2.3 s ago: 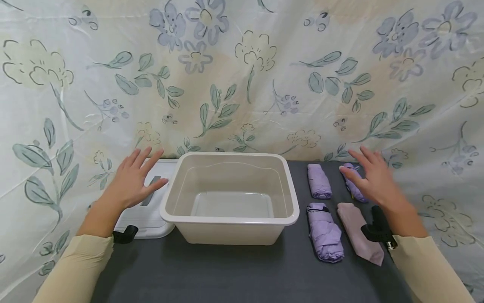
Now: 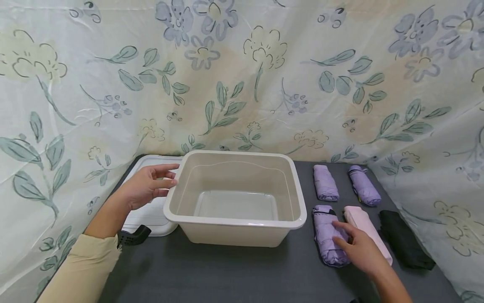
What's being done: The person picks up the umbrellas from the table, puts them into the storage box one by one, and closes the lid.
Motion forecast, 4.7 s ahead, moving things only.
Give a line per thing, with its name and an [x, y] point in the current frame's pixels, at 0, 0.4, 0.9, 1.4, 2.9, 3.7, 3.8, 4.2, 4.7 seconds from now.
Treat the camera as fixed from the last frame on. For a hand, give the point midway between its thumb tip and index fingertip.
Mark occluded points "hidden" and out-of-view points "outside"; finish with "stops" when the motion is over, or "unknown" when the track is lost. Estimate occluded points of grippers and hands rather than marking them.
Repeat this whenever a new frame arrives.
large lavender folded umbrella with black trim: [330, 236] [330, 236] [330, 236] [328, 235] [321, 232] [326, 212] [328, 207] [326, 192] [307, 176]
right hand: [335, 230] [332, 231] [330, 230] [326, 229] [320, 224] [328, 198] [329, 194] [330, 178] [311, 162]

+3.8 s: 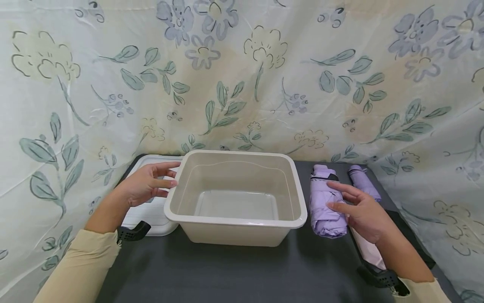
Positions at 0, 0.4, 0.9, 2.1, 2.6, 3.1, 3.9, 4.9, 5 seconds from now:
large lavender folded umbrella with black trim: [327, 206] [326, 191] [307, 174] [241, 171] [226, 182] [218, 188] [211, 201] stops
right hand: [329, 193] [329, 176] [310, 161] [240, 159] [223, 171] [214, 179] [207, 198] [205, 204] [205, 204]

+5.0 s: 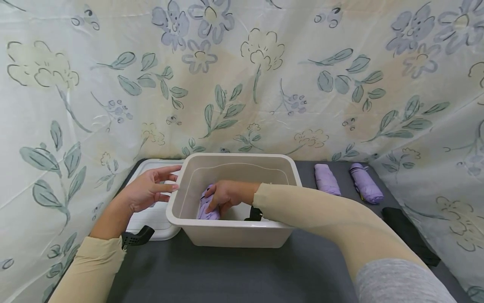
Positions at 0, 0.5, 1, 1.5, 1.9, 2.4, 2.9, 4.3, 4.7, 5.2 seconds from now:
right hand: [206, 207] [205, 208] [204, 205] [203, 204] [207, 196] [217, 180] [243, 174] [338, 179] [357, 196] [370, 210]

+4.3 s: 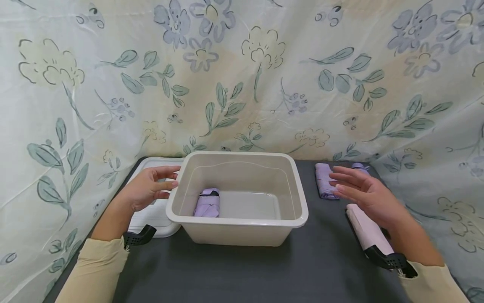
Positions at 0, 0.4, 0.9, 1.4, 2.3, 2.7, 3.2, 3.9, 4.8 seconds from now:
pink folded umbrella: [369, 233] [369, 233] [369, 233] [369, 233] [369, 233] [352, 228] [357, 236] [345, 227] [329, 198]
right hand: [338, 179] [356, 196] [369, 210] [371, 217] [366, 222] [361, 223] [357, 224] [355, 222] [354, 191]

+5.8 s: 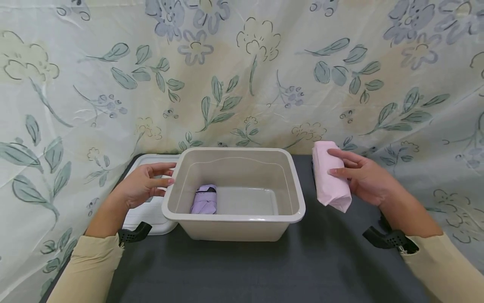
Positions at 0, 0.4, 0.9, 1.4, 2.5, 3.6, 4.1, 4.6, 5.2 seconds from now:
pink folded umbrella: [331, 175] [323, 168] [310, 163] [293, 162] [242, 170] [218, 191] [214, 196] [211, 198] [210, 199]
right hand: [331, 160] [323, 151] [309, 145] [290, 147] [237, 158] [210, 181] [205, 189] stops

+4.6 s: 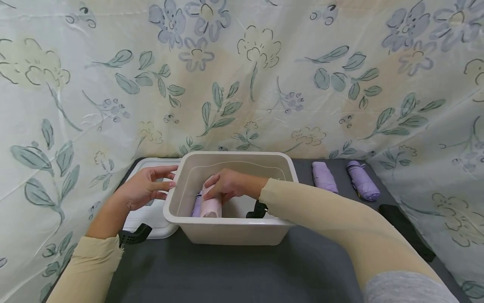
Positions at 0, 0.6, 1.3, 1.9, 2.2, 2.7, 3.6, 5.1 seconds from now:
pink folded umbrella: [211, 202] [211, 202] [212, 205] [216, 205] [224, 207] stops
right hand: [204, 195] [205, 195] [206, 197] [206, 196] [208, 197] [212, 190] [251, 162] [366, 179]

